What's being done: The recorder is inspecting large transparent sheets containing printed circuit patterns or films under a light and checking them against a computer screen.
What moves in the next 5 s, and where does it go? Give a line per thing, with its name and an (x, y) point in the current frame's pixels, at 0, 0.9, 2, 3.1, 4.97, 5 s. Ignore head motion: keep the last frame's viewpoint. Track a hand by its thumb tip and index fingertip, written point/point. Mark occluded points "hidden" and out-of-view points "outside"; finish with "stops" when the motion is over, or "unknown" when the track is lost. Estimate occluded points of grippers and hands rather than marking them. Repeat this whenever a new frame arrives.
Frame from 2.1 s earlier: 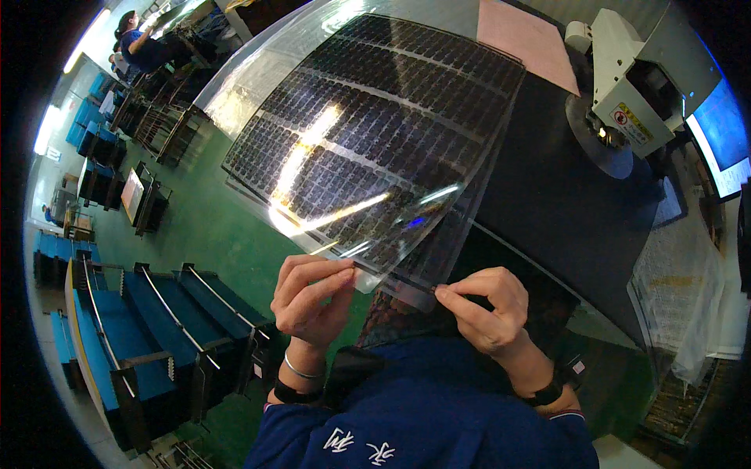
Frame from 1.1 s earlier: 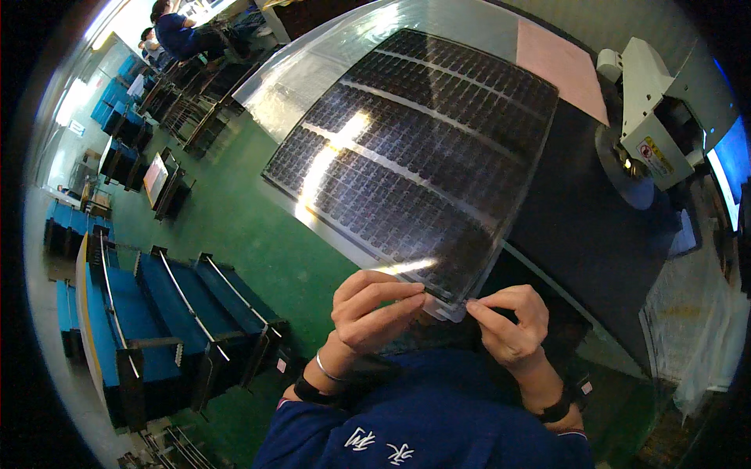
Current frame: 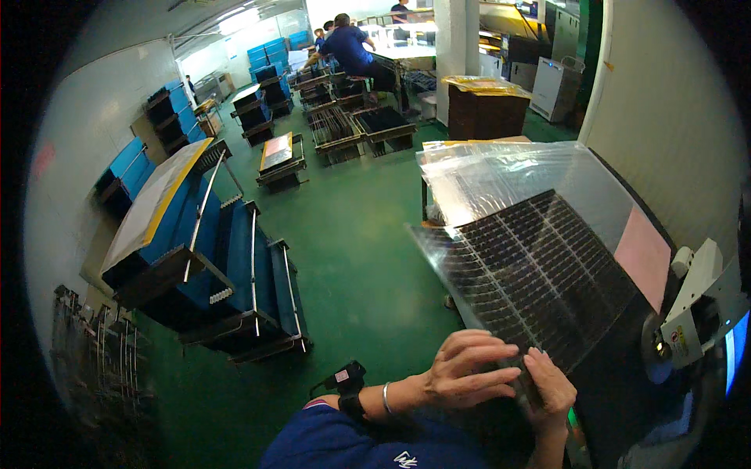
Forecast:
transparent film sheet with black circuit pattern: (542, 279) (588, 247) (545, 330) (536, 325) (540, 330) (540, 330)
transparent film sheet with black circuit pattern: (542, 283) (591, 249) (543, 333) (534, 329) (538, 334) (538, 334)
left hand: (510, 390)/(517, 374) (520, 336)/(529, 320) (453, 319)/(453, 332) (455, 335)/(456, 339) (408, 276)/(415, 265) (407, 276)/(415, 266)
right hand: (521, 380)/(529, 358) (608, 417)/(626, 406) (584, 446)/(585, 437) (585, 445)/(587, 436) (589, 452)/(590, 444) (588, 452)/(589, 444)

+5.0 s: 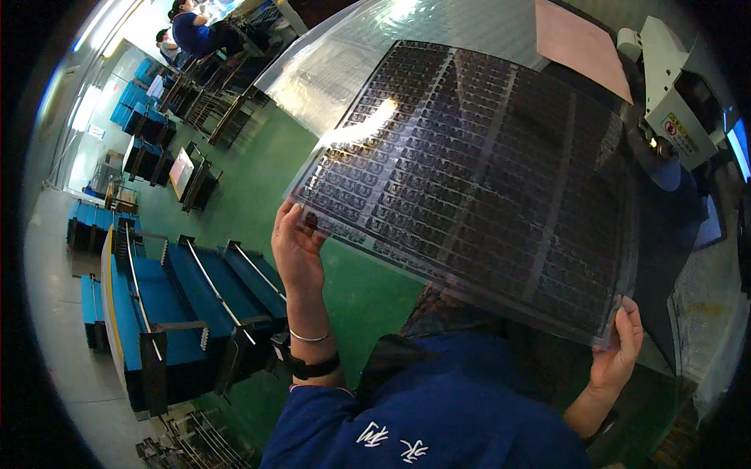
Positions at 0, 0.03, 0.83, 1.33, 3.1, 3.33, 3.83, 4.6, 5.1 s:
transparent film sheet with black circuit pattern: (479, 182) (479, 181) (479, 177) (476, 174) (400, 178) (397, 165) (365, 145) (384, 136) (381, 131)
transparent film sheet with black circuit pattern: (479, 188) (479, 187) (481, 184) (479, 182) (541, 164) (526, 149) (692, 123) hidden hidden
left hand: (295, 208)/(300, 190) (295, 208)/(300, 191) (331, 207)/(341, 207) (345, 207)/(351, 215) (260, 218)/(261, 216) (260, 217)/(262, 214) (255, 217)/(256, 212) (271, 208)/(277, 207) (269, 218)/(261, 212)
right hand: (626, 310)/(623, 298) (625, 311)/(622, 298) (626, 307)/(620, 295) (631, 300)/(616, 287) (594, 312)/(597, 283) (595, 312)/(601, 284) (691, 334)/(698, 319) (698, 366)/(706, 361) (693, 360)/(704, 349)

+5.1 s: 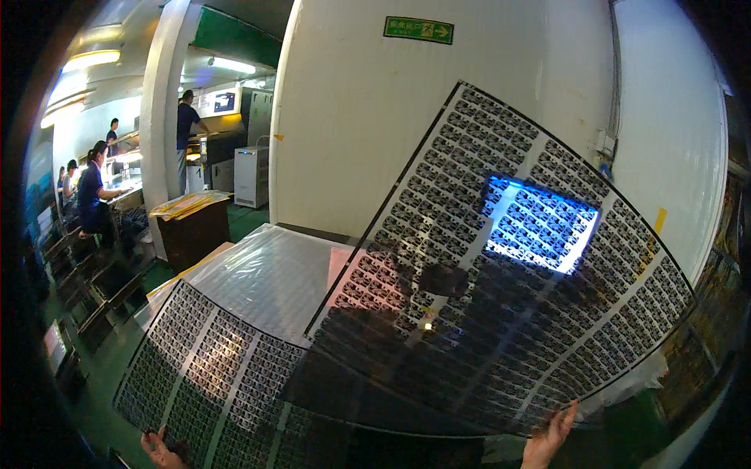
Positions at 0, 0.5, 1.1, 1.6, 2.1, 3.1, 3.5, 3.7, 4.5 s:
transparent film sheet with black circuit pattern: (223, 381) (192, 377) (194, 371) (187, 381) (188, 383) (218, 397) (218, 396) (223, 397) (188, 372)
transparent film sheet with black circuit pattern: (499, 267) (492, 276) (502, 282) (490, 274) (488, 284) (535, 310) (527, 316) (516, 305) (515, 293)
left hand: (151, 439)/(143, 432) (133, 436)/(133, 430) (131, 437)/(131, 431) (128, 431)/(128, 424) (132, 433)/(131, 426) (146, 416)/(141, 409) (146, 416)/(143, 410) (155, 417)/(156, 414) (149, 429)/(138, 414)
right hand: (560, 412)/(567, 397) (544, 418)/(560, 401) (561, 420)/(567, 399) (546, 405)/(555, 401) (556, 417)/(563, 408) (592, 416)/(609, 399) (585, 417)/(602, 399) (585, 417)/(601, 401) (577, 416)/(592, 401)

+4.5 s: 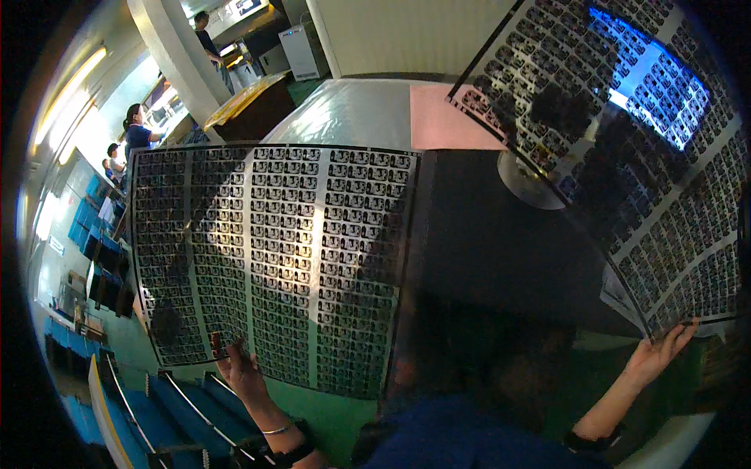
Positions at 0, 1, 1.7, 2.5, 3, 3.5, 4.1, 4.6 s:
transparent film sheet with black circuit pattern: (264, 264) (230, 252) (220, 240) (324, 247) (327, 253) (376, 226) (350, 301) (397, 288)
transparent film sheet with black circuit pattern: (640, 147) (636, 117) (634, 126) (640, 134) (575, 129) (435, 219) (363, 297) (403, 289)
left hand: (227, 348)/(215, 335) (225, 352)/(211, 340) (237, 340)/(230, 334) (272, 319)/(269, 307) (269, 326)/(265, 314) (270, 342)/(283, 325) (281, 340)/(278, 335) (261, 345)/(267, 339)
right hand: (682, 329)/(694, 316) (673, 325)/(682, 309) (665, 333)/(674, 318) (659, 330)/(669, 312) (635, 329)/(643, 309) (569, 329)/(564, 309) (517, 346)/(514, 335) (512, 375)/(505, 369)

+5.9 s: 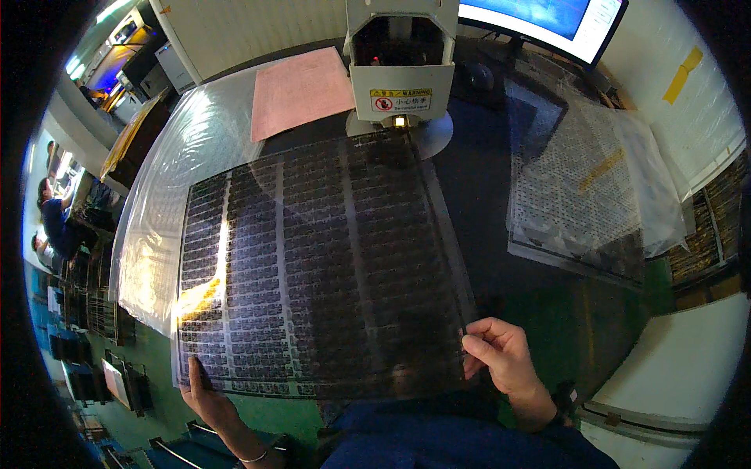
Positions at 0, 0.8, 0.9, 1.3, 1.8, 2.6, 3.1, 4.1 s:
transparent film sheet with black circuit pattern: (311, 270) (316, 263) (316, 262) (317, 261) (318, 261) (298, 288) (315, 286) (320, 260)
transparent film sheet with black circuit pattern: (317, 270) (322, 262) (321, 262) (323, 261) (323, 261) (303, 287) (320, 286) (326, 260)
left hand: (192, 365)/(187, 356) (189, 357)/(190, 347) (189, 357)/(190, 347) (190, 359)/(190, 346) (191, 355)/(190, 345) (194, 388)/(185, 376) (190, 367)/(188, 355) (199, 351)/(191, 340)
right hand: (469, 340)/(463, 335) (477, 322)/(470, 321) (476, 323)/(469, 321) (478, 320)/(471, 319) (477, 319)/(470, 320) (440, 353)/(430, 362) (460, 373)/(444, 357) (480, 321)/(467, 317)

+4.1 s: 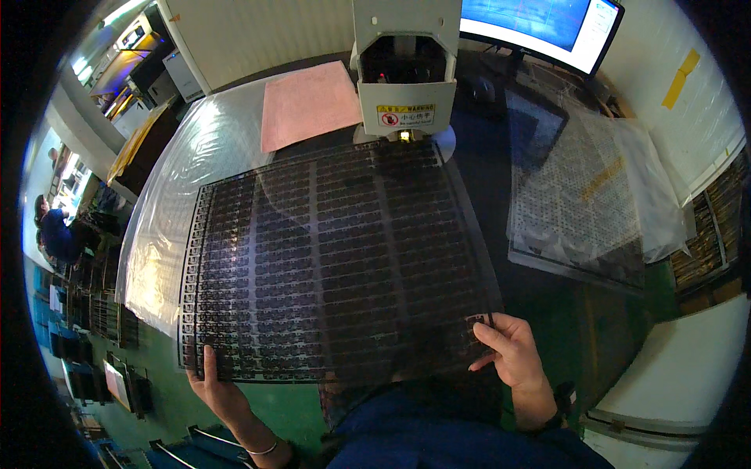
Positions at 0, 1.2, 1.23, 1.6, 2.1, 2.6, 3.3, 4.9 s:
transparent film sheet with black circuit pattern: (329, 267) (314, 265) (314, 269) (285, 312) (299, 284) (454, 270) (492, 283) (485, 266)
transparent film sheet with black circuit pattern: (334, 267) (319, 264) (319, 268) (288, 309) (302, 279) (458, 267) (494, 282) (488, 266)
left hand: (206, 353)/(198, 342) (211, 355)/(198, 343) (211, 353)/(197, 341) (204, 376)/(203, 370) (233, 392)/(230, 377) (351, 355)/(343, 380) (349, 380)/(341, 385) (348, 349)/(343, 358)
right hand: (482, 327)/(470, 323) (480, 319)/(469, 314) (483, 318)/(472, 312) (475, 340)/(460, 319) (489, 324)/(493, 289) (621, 322)/(626, 300) (620, 336)/(625, 311) (622, 320)/(622, 297)

